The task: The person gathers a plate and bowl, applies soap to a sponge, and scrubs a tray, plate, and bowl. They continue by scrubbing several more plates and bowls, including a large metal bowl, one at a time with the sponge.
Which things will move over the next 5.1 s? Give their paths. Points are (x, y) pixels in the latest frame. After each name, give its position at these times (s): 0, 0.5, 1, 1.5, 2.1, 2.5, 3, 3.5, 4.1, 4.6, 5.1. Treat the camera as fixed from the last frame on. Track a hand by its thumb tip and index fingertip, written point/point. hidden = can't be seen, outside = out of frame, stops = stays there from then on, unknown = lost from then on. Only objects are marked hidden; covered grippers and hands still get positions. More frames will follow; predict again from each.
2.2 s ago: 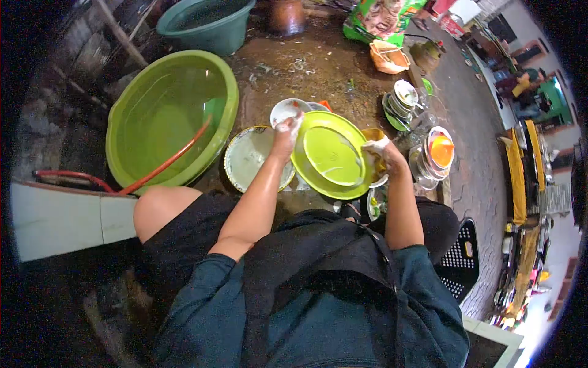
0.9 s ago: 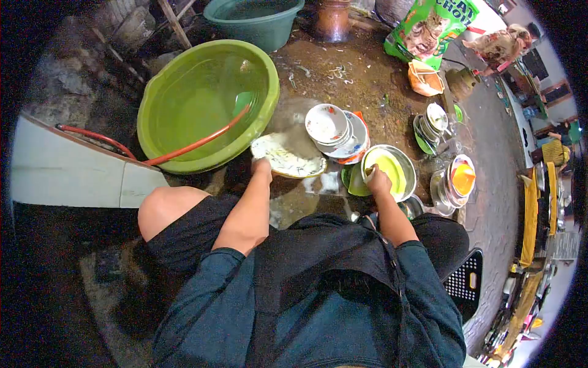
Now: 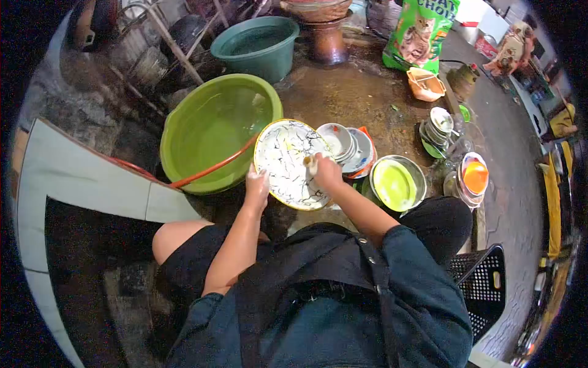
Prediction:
large marbled white plate with yellow rim: (293, 165) (312, 150) (328, 143) (350, 162) (352, 156) (338, 140) (332, 136) (323, 139) (345, 161) (328, 127) (344, 147)
soapy yellow-brown sponge: (311, 163) (322, 146) (320, 162) (332, 128) (338, 129) (316, 155) (340, 159) (332, 148) (334, 143) (355, 144) (335, 122)
left hand: (271, 169)/(266, 157) (277, 149)/(277, 142) (284, 139)/(286, 134) (313, 143)/(311, 139) (315, 138)/(320, 135) (301, 129)/(304, 126) (298, 128)/(297, 123) (308, 123)/(303, 124) (323, 132)/(325, 134) (290, 107)/(301, 103) (312, 116)/(325, 118)
right hand: (317, 169)/(318, 160) (329, 163)/(326, 148) (332, 166)/(329, 155) (335, 136)/(336, 127) (341, 129)/(348, 121) (317, 161)/(320, 145) (339, 162)/(342, 152) (342, 160)/(334, 135) (335, 159)/(341, 136) (347, 147)/(356, 130) (340, 132)/(337, 108)

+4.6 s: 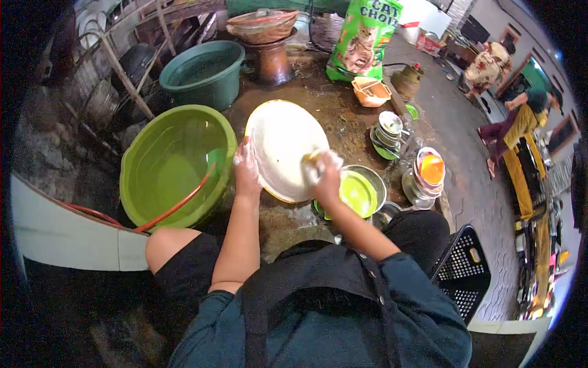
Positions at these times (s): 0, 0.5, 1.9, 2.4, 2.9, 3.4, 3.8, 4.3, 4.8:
large marbled white plate with yellow rim: (287, 152) (304, 169) (285, 217) (260, 214) (259, 209) stops
soapy yellow-brown sponge: (314, 165) (291, 145) (446, 190) (400, 224) (374, 221) (389, 215) (402, 209) (419, 201) (437, 158)
left hand: (248, 138)/(258, 132) (270, 143)/(282, 143) (287, 210)/(281, 210) (253, 242)/(253, 241) (264, 235)/(263, 231) (262, 202)/(259, 199) (261, 172)/(258, 170) (269, 167)/(264, 164) (279, 155)/(276, 149)
right hand: (307, 168)/(313, 151) (298, 155)/(293, 132) (459, 182)/(452, 180) (406, 216)/(409, 216) (375, 229)/(378, 218) (371, 226)/(372, 218) (392, 273)/(395, 264) (419, 207)/(425, 198) (439, 165)/(447, 152)

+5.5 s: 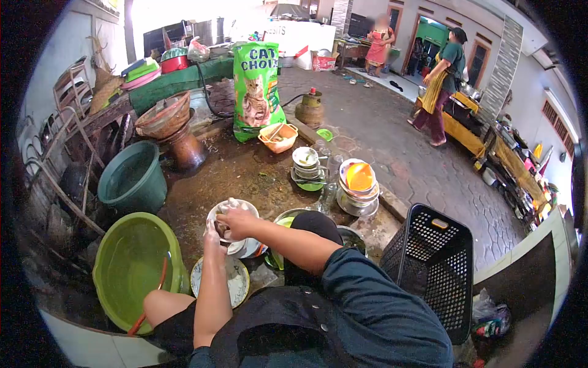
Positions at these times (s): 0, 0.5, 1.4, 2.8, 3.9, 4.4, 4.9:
soapy yellow-brown sponge: (223, 219) (222, 226) (214, 235) (215, 238) (215, 225) (206, 228) (208, 227)
white bowl with red flowers: (231, 222) (227, 228) (222, 231) (217, 237) (216, 239) (203, 241) (211, 246)
left hand: (210, 218)/(221, 212) (205, 225)/(219, 219) (202, 230)/(214, 227) (207, 231)/(222, 230) (203, 226)/(210, 219) (191, 229)/(207, 222) (200, 230)/(210, 221)
right hand: (231, 234)/(220, 220) (225, 242)/(220, 226) (223, 242)/(218, 232) (225, 247)/(218, 234) (225, 235)/(214, 223) (211, 243)/(202, 233) (215, 239)/(210, 231)

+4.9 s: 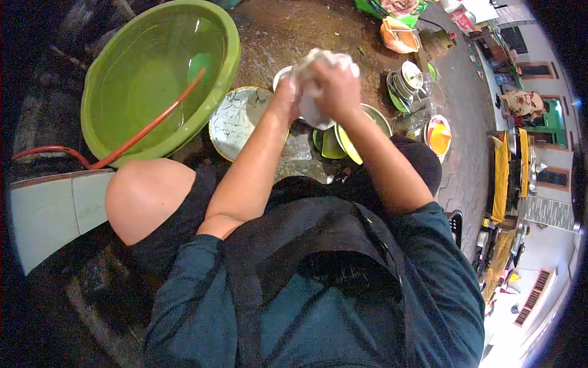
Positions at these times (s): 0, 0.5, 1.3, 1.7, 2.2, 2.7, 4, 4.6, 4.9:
soapy yellow-brown sponge: (315, 67) (358, 71) (340, 96) (315, 116) (315, 110) (316, 119) (318, 131) (336, 89) (328, 92)
white bowl with red flowers: (318, 99) (317, 81) (307, 91) (243, 124) (256, 134) stops
white bowl with red flowers: (283, 80) (283, 80) (283, 80) (283, 80) (283, 80) (283, 80) (301, 72) (346, 100) (331, 93)
left hand: (302, 63)/(319, 61) (281, 57)/(299, 54) (304, 67)/(308, 69) (260, 125)/(260, 125) (257, 50)/(258, 49) (227, 32)/(241, 38) (290, 75)/(293, 77) (324, 84)/(329, 84) (306, 74)/(313, 77)
right hand: (313, 88)/(313, 73) (354, 76)/(363, 64) (334, 97)/(343, 92) (308, 118)/(325, 104) (310, 116)/(322, 103) (311, 127)/(320, 112) (318, 141)/(319, 126) (334, 93)/(343, 87) (321, 103)/(324, 90)

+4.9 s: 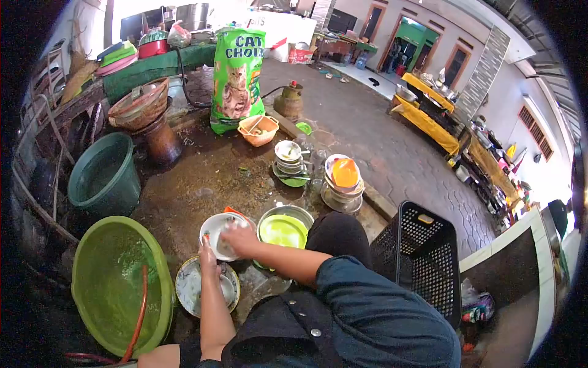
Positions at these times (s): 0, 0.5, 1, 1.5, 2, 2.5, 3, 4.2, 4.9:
soapy yellow-brown sponge: (227, 235) (230, 224) (226, 233) (231, 219) (217, 254) (226, 211) (226, 210) (212, 244) (345, 193)
white bowl with red flowers: (226, 236) (221, 240) (222, 238) (229, 238) (231, 243) (219, 242) (227, 239) (218, 245) (215, 283)
left hand: (203, 236)/(211, 232) (197, 237)/(204, 232) (202, 238)/(209, 233) (203, 237)/(210, 232) (203, 239)/(218, 240) (191, 242)/(202, 234) (199, 231)/(206, 225) (195, 235)/(207, 229) (229, 285)/(223, 283)
right hand: (228, 245)/(224, 235) (229, 237)/(226, 224) (227, 241)/(222, 229) (228, 232)/(226, 222) (224, 264)/(218, 251) (223, 221)/(231, 208) (221, 214)/(225, 203) (225, 251)/(213, 238) (353, 178)/(344, 181)

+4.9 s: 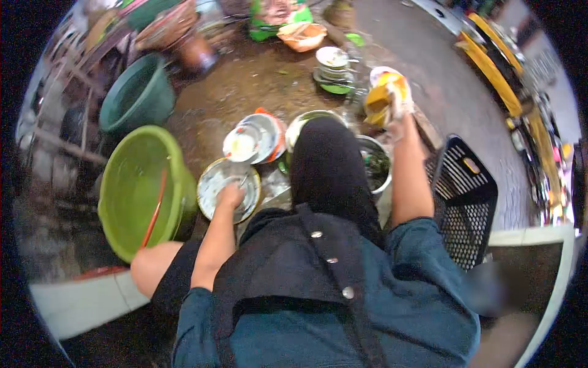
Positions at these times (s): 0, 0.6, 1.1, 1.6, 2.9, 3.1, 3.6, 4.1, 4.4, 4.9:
soapy yellow-brown sponge: (382, 101) hidden hidden hidden (222, 121) (247, 118) (257, 113) (240, 127) (260, 109) (245, 123)
white bowl with red flowers: (234, 187) (233, 195) (229, 197) stops
white bowl with red flowers: (242, 144) (242, 144) (240, 150) (231, 132) (252, 117) (246, 124) (258, 127) (265, 129) (258, 127) (270, 129)
left hand: (244, 189)/(239, 187) (246, 204)/(245, 204) (232, 155)/(232, 157) (224, 132)/(219, 128) (215, 120)/(228, 114) (216, 120)/(225, 115) (232, 119)/(246, 117) stops
right hand: (393, 86)/(383, 88) (342, 170)/(343, 161) (349, 169)/(352, 160) (362, 166)/(366, 157) (228, 135)/(221, 113) (251, 133)/(246, 115) (256, 127)/(253, 120) (244, 138)/(243, 126) (257, 128)/(255, 115) (244, 137)/(243, 123)

